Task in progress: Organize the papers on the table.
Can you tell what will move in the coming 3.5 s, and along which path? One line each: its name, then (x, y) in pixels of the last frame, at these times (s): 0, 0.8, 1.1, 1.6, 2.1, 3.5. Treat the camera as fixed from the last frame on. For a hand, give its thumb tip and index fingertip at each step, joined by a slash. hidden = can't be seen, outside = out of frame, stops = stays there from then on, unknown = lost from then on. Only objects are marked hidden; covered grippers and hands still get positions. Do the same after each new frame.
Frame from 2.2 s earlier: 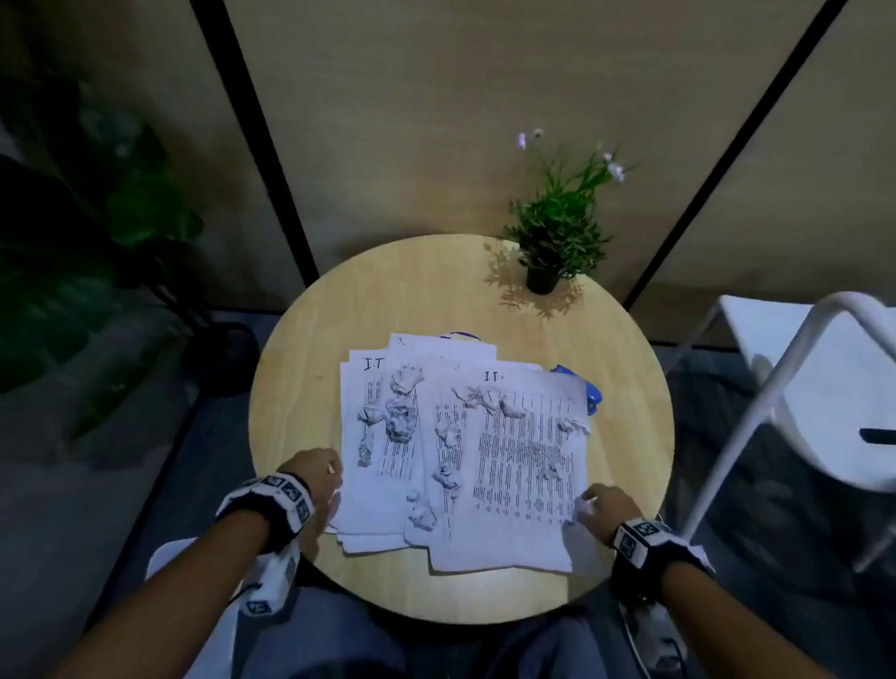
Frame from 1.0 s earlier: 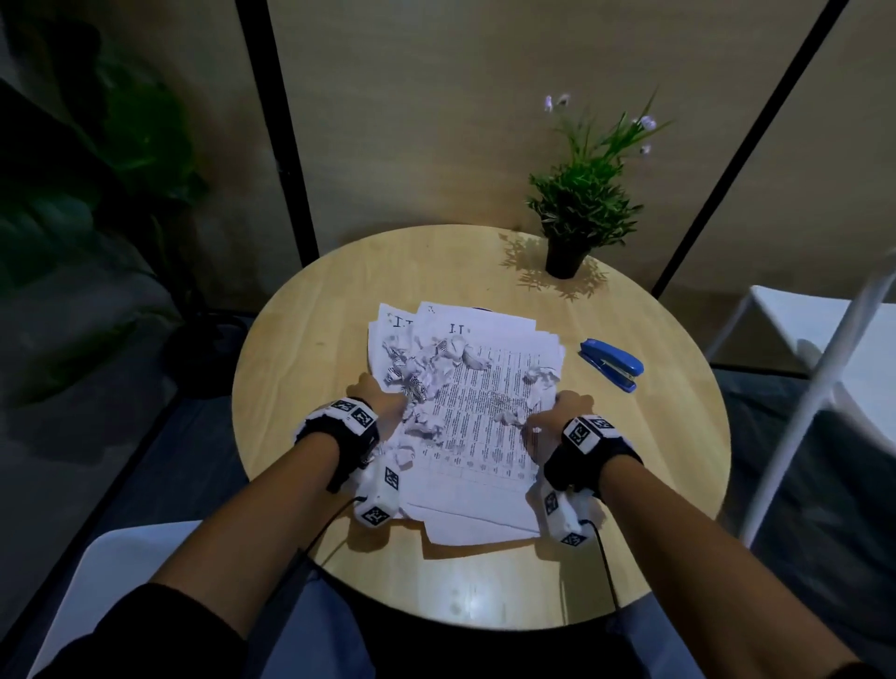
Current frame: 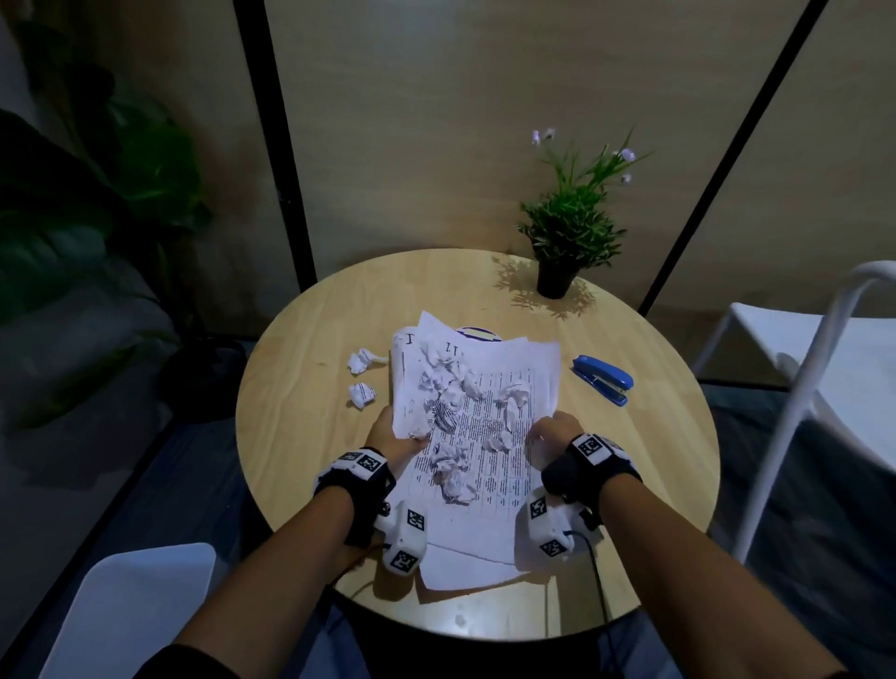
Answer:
stack of printed papers: (473, 445) (534, 360) (542, 301) (546, 298) (553, 281) (523, 445)
left hand: (425, 440)/(410, 418) (434, 439)/(401, 405) (437, 389)/(410, 357) (440, 376)/(396, 329) (468, 263)/(422, 250) (446, 425)/(370, 334)
right hand: (530, 443)/(528, 443) (592, 365)/(587, 351) (616, 326)/(609, 308) (641, 303)/(638, 295) (622, 310)/(641, 300) (580, 453)/(624, 405)

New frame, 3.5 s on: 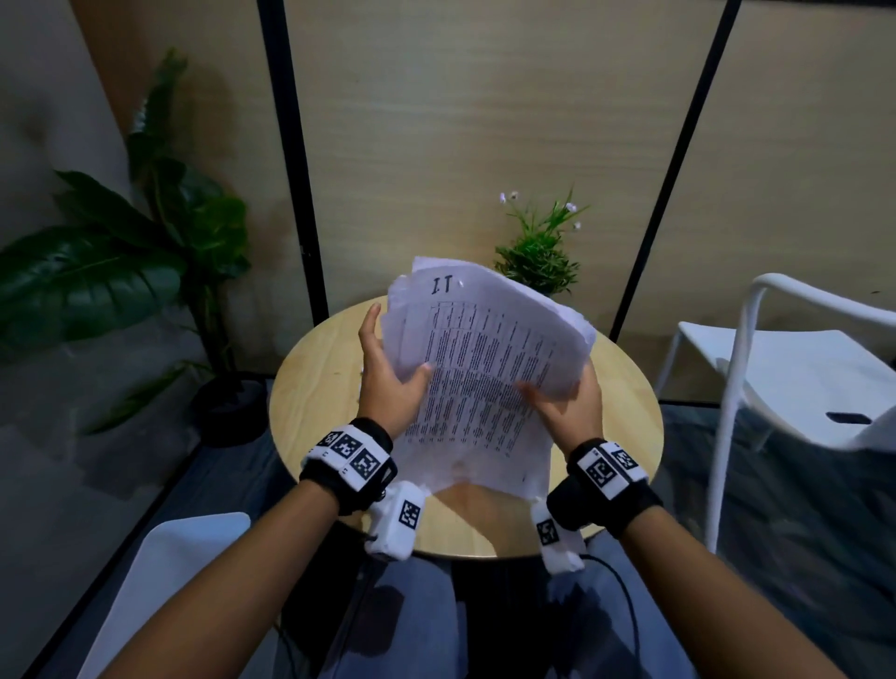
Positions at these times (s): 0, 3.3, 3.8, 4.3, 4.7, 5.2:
stack of printed papers: (480, 375) (505, 379) (484, 377) (492, 391) (481, 385) (478, 383)
left hand: (429, 364)/(380, 305) (418, 446)/(421, 441) unknown
right hand: (515, 374)/(549, 352) (515, 457)/(513, 456) (515, 429)/(520, 427) (489, 449)/(515, 464) (507, 442)/(502, 440) (516, 391)/(531, 367)

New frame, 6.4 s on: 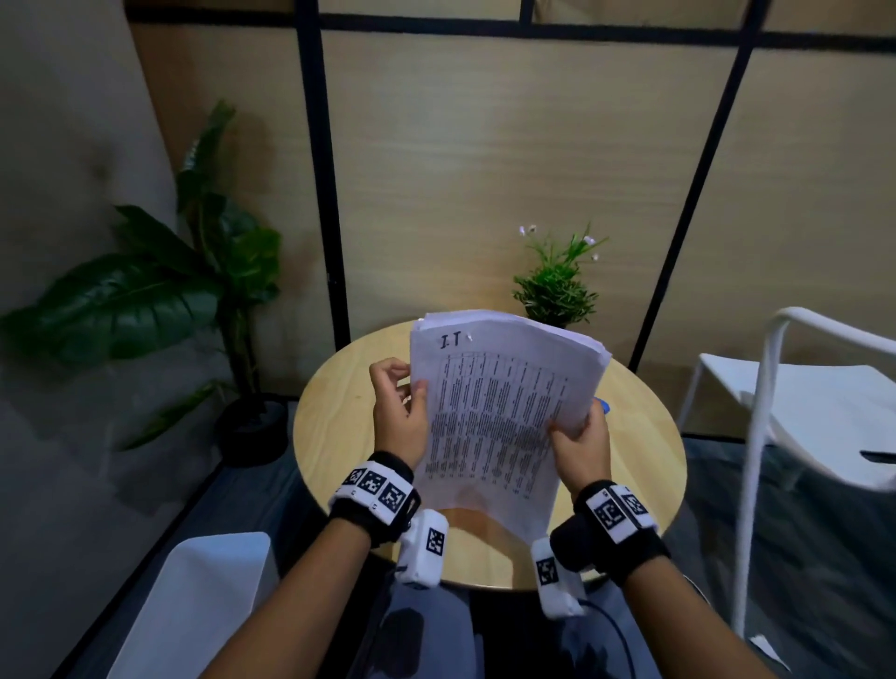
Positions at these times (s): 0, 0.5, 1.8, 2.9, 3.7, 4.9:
stack of printed papers: (498, 417) (503, 416) (509, 415) (501, 424) (501, 379) (502, 374)
left hand: (420, 381)/(406, 369) (429, 383)/(425, 375) (487, 404)/(463, 346) (433, 391)/(416, 340) (453, 364)/(443, 346) (466, 343)/(443, 322)
right hand: (550, 425)/(561, 401) (553, 423)/(564, 400) (548, 423)/(559, 396) (552, 419)/(561, 397) (545, 380)/(561, 354) (545, 355)/(565, 340)

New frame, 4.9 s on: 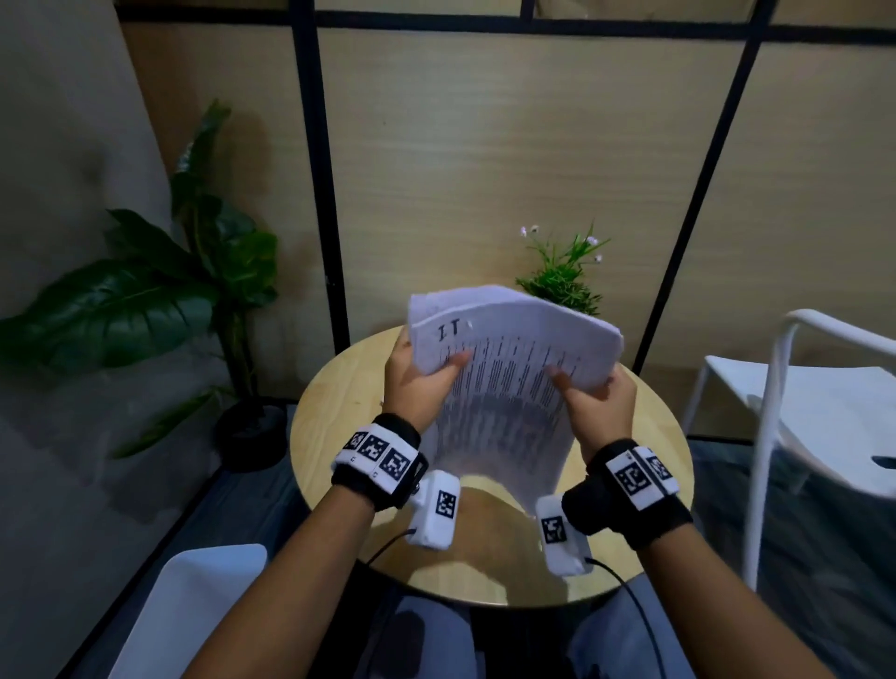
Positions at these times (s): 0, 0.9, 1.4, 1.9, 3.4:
stack of printed papers: (504, 385) (504, 366) (499, 379) (493, 397) (487, 415)
left hand: (466, 354)/(442, 331) (465, 349)/(452, 342) (466, 361)/(444, 338) (461, 379)/(447, 371) (428, 443)/(425, 435)
right hand: (549, 366)/(569, 350) (541, 369)/(554, 355) (531, 382)/(546, 366) (537, 401)/(550, 377) (528, 461)/(536, 441)

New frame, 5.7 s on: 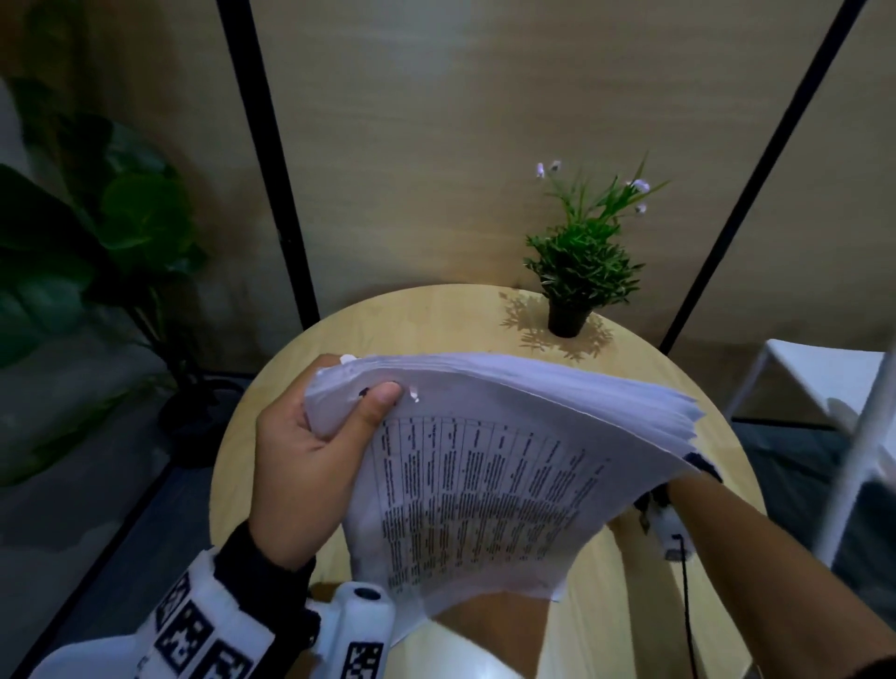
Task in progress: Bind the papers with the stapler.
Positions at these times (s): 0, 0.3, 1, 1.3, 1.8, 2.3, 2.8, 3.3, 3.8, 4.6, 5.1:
stack of printed papers: (490, 483) (480, 503) (450, 550) (447, 575) (461, 576) (446, 606) (515, 422) (479, 553) (513, 478) (501, 521) (496, 502)
blue stapler: hidden (655, 325) (430, 401) (314, 564) (363, 560) (501, 450) (864, 324) (748, 525) (794, 486) (685, 560) (636, 605)
left hand: (404, 381)/(395, 386) (389, 387)/(391, 389) (402, 418)/(399, 402) (384, 417)/(372, 440) (397, 434)/(387, 454) (417, 427)/(407, 434) (338, 464)/(321, 466) (398, 483)/(369, 477) (394, 435)/(357, 370) (387, 478)/(370, 445) (399, 520)/(393, 486)

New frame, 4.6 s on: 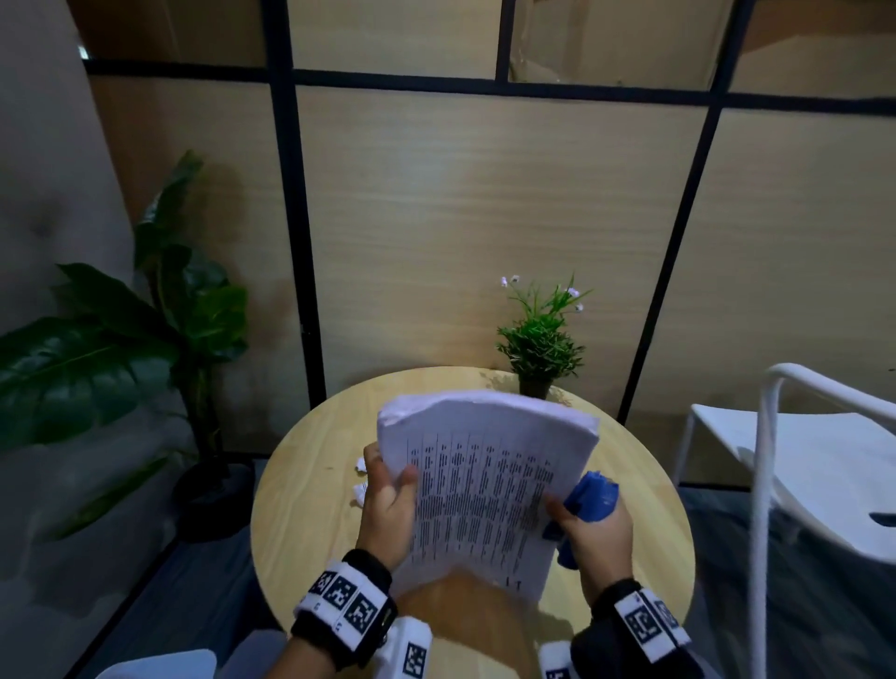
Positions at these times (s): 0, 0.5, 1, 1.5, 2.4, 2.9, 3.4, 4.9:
stack of printed papers: (480, 493) (478, 491) (448, 454) (488, 469) (485, 512) (490, 515) (478, 516) (485, 517)
blue stapler: (588, 504) (567, 544) (509, 459) (622, 485) (606, 505) (676, 418) (433, 403) (450, 348)
left hand: (410, 463)/(399, 445) (413, 505)/(410, 481) (453, 473)/(485, 411) (422, 437)/(420, 442) (409, 448)/(403, 438) (422, 439)/(412, 436) (432, 439)/(416, 435) (436, 454)/(436, 459)
right hand: (549, 505)/(571, 503) (538, 540)/(556, 534) (498, 474)/(506, 459) (561, 462)/(600, 463) (564, 502)/(586, 504) (667, 377)/(655, 381) (393, 403)/(415, 388) (413, 340)/(432, 353)

